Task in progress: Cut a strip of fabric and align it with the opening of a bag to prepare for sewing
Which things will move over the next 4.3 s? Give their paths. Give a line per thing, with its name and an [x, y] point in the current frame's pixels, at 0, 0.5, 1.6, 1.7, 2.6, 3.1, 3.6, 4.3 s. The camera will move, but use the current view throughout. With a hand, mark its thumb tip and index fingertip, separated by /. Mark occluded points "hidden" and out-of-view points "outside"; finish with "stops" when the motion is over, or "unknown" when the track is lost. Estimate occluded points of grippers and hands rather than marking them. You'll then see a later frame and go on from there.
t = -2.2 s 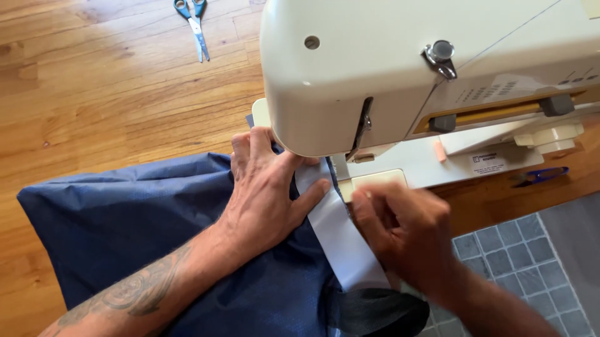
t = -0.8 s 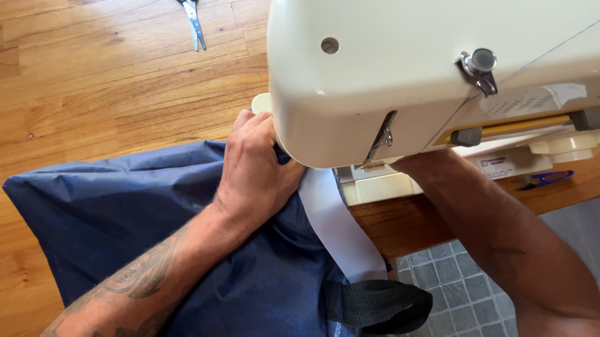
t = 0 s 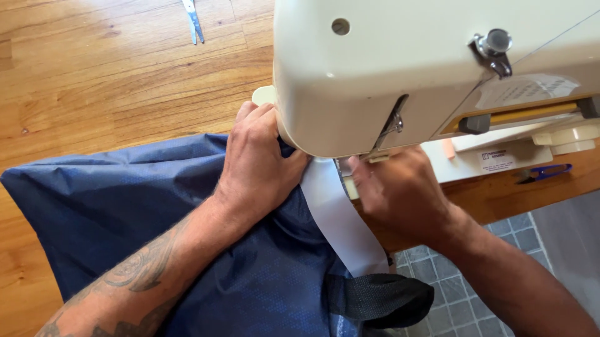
right hand: [352, 162]/[361, 172] [350, 185]/[326, 171] [346, 202]/[324, 195] [346, 202]/[323, 195] [351, 226]/[323, 209] [347, 226]/[323, 210] [360, 239]/[343, 227] [352, 235]/[360, 225]

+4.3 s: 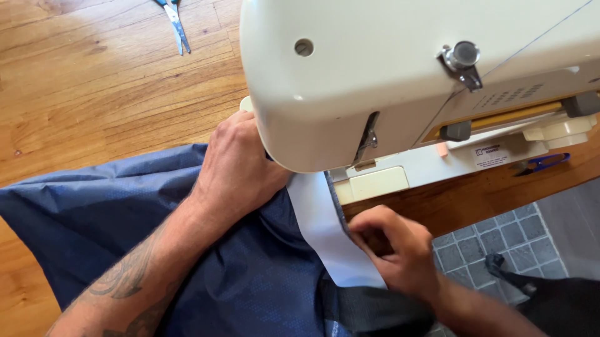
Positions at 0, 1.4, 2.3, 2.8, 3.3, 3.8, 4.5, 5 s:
left hand: [295, 148]/[267, 155] [295, 152]/[271, 154] [295, 150]/[270, 154] [300, 149]/[273, 154] stops
right hand: [346, 239]/[354, 229] [337, 212]/[320, 207] [328, 224]/[317, 222] [329, 224]/[316, 221] [341, 224]/[323, 221] [336, 226]/[322, 223] [340, 231]/[319, 223] [333, 223]/[320, 224]

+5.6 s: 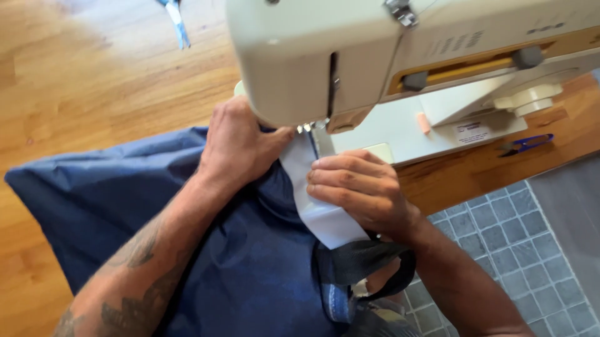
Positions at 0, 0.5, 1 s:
left hand: [290, 129]/[279, 115] [290, 124]/[271, 132] [285, 126]/[262, 135]
right hand: [330, 197]/[306, 196] [537, 110]/[552, 117] [577, 91]/[544, 89]

